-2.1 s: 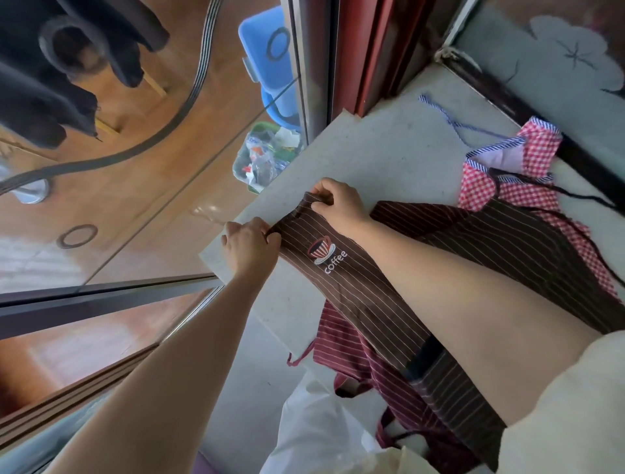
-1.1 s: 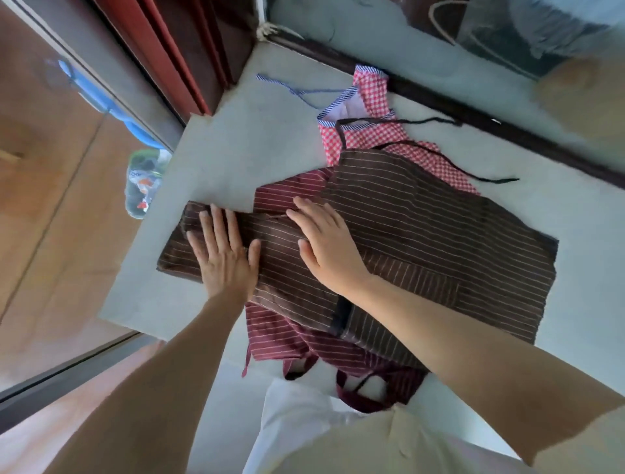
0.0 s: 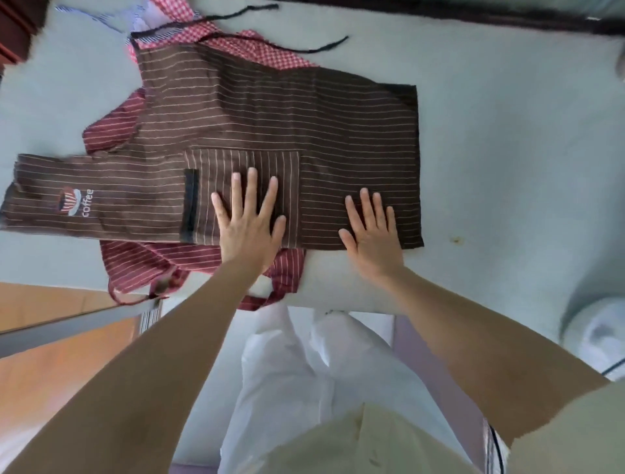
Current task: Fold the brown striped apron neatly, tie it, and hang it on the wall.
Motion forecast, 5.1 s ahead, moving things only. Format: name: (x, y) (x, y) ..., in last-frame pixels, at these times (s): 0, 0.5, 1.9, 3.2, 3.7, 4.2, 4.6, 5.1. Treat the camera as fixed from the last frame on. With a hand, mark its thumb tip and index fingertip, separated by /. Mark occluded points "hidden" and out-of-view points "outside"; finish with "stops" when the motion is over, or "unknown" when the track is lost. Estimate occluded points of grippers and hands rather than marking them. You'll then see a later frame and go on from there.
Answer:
brown striped apron: (249, 161) (329, 174) (336, 166) (348, 169) (352, 178) (343, 176) stops
left hand: (280, 213)/(269, 176) (359, 228)/(349, 188) (391, 143)/(381, 107) (430, 207)/(431, 157) (410, 215)/(402, 171) (343, 204)/(330, 173) (300, 200)/(280, 174) (213, 219)/(195, 193)
right hand: (344, 225)/(352, 196) (412, 224)/(425, 194) (471, 108)/(481, 132) (495, 182)/(516, 167) (456, 212)/(470, 187) (427, 200)/(433, 175) (317, 188)/(313, 154) (253, 198)/(251, 167)

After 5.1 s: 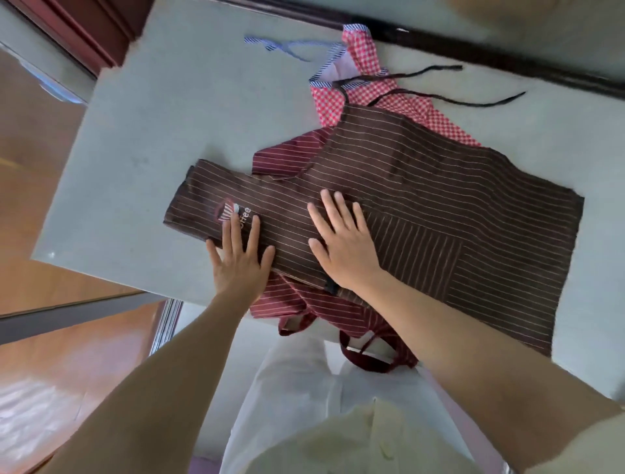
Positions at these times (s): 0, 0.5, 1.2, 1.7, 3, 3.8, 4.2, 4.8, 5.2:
brown striped apron: (400, 225) (395, 222) (404, 222) (452, 242) (420, 229) (418, 231) stops
left hand: (270, 245)/(256, 216) (210, 230)/(209, 244) (245, 206)/(250, 207) (443, 279)/(483, 250) (339, 228)/(318, 207) (403, 291)/(395, 240) (403, 292)/(394, 244) (380, 205)/(379, 170) (360, 181)/(358, 146)
right hand: (314, 234)/(315, 202) (313, 238)/(319, 206) (312, 233)/(320, 204) (556, 238)/(472, 229) (494, 265)/(491, 271) (480, 281)/(504, 257) (458, 291)/(474, 264) (417, 220)/(426, 189) (377, 193)/(385, 167)

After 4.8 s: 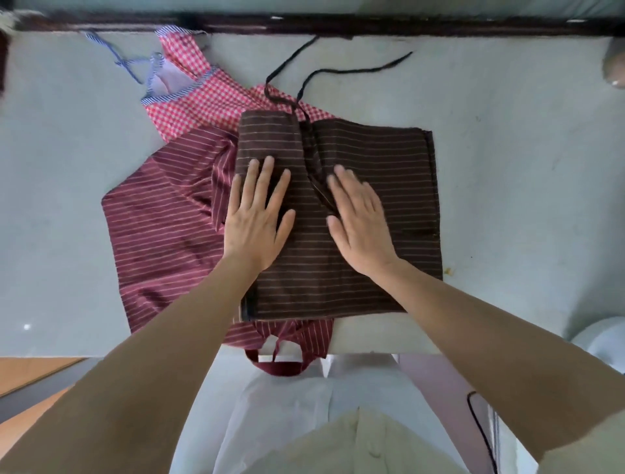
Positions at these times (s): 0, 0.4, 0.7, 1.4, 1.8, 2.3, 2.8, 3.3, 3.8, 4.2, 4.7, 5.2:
brown striped apron: (334, 217) (337, 219) (338, 221) (341, 225) (339, 224) (335, 220) (339, 190) (337, 175) (339, 157) (338, 171) (340, 168) (337, 174)
left hand: (290, 207)/(281, 171) (273, 184)/(261, 149) (269, 175)/(260, 139) (237, 284)/(266, 241) (239, 275)/(266, 238) (254, 259)/(276, 243) (263, 186)/(258, 210) (255, 171)/(261, 189) (232, 164)/(240, 172) (238, 161)/(232, 171) (250, 158)/(225, 144) (289, 174)/(275, 140)
right hand: (331, 211)/(334, 178) (292, 192)/(296, 163) (292, 192)/(296, 164) (301, 293)/(286, 253) (291, 267)/(282, 238) (292, 230)/(280, 233) (430, 192)/(391, 235) (419, 208)/(416, 202) (451, 146)/(443, 156) (436, 163)/(433, 181) (436, 162)/(456, 151) (372, 171)/(377, 146)

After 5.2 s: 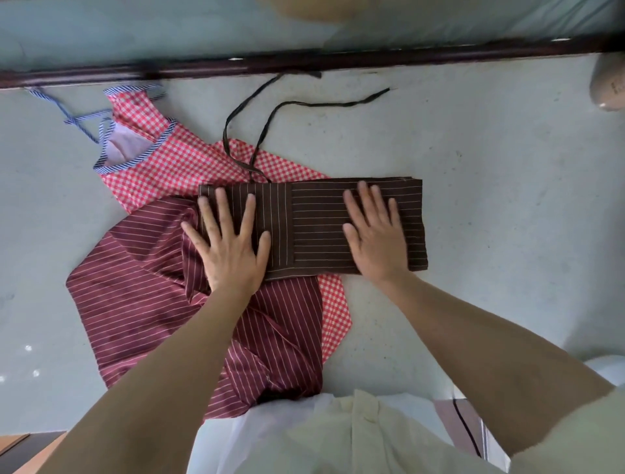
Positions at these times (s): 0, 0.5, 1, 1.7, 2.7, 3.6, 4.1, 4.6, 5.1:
brown striped apron: (312, 227) (314, 228) (314, 228) (320, 249) outside (413, 221) (406, 214) (407, 212) (396, 217)
left hand: (262, 232)/(245, 197) (261, 230)/(241, 196) (254, 232)/(235, 205) (278, 273)/(283, 272) (388, 103)/(405, 49) (374, 219)/(363, 213) (363, 215)/(350, 201) (414, 232)/(412, 192) (403, 237)/(399, 198)
right hand: (350, 222)/(354, 192) (320, 231)/(317, 200) (307, 208)/(302, 173) (325, 217)/(329, 215) (489, 110)/(486, 83) (443, 238)/(448, 227) (439, 222)/(443, 220) (459, 204)/(458, 211) (571, 212)/(560, 223)

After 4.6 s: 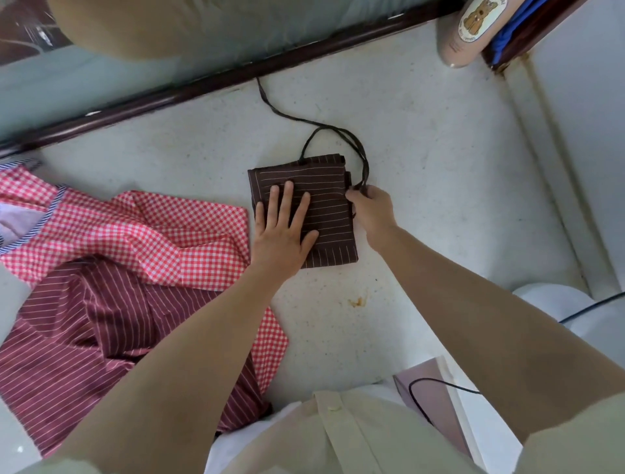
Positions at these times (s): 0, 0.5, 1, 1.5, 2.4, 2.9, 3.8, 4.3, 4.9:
brown striped apron: (304, 212) (295, 219) (293, 222) (292, 216) (286, 193) (294, 215) (259, 274) (229, 287) (252, 285)
left hand: (315, 228)/(303, 191) (306, 236)/(293, 200) (281, 253)/(282, 226) (273, 261)/(275, 223) (259, 182)/(229, 176) (304, 209)/(274, 215) (250, 247)/(248, 236) (206, 259)/(219, 254) (132, 243)/(179, 222)
right hand: (348, 191)/(348, 198) (444, 170)/(437, 183) (322, 226)/(311, 221) (329, 261)/(311, 218) (320, 178)/(333, 197) (313, 188)/(324, 188) (309, 209)/(308, 215) (268, 222)/(266, 228) (244, 266)/(235, 276)

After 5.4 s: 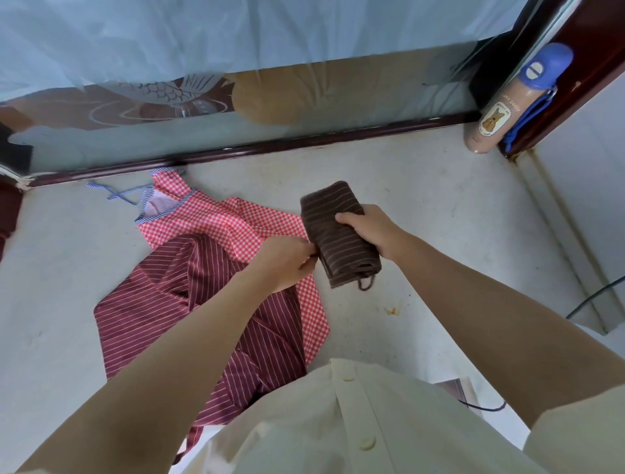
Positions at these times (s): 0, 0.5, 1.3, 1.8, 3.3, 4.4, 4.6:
brown striped apron: (340, 235) (336, 278) (310, 230) (327, 227) (318, 267) stops
left hand: (316, 251)/(318, 250) (328, 259)/(324, 241) (289, 216)/(283, 236) (296, 240)/(298, 244) (312, 254)/(309, 256) stops
right hand: (336, 215)/(337, 217) (320, 270)/(324, 260) (320, 227)/(319, 234) (334, 241)/(331, 228) (329, 260)/(316, 252) (315, 259)/(323, 239) (315, 260)/(313, 251)

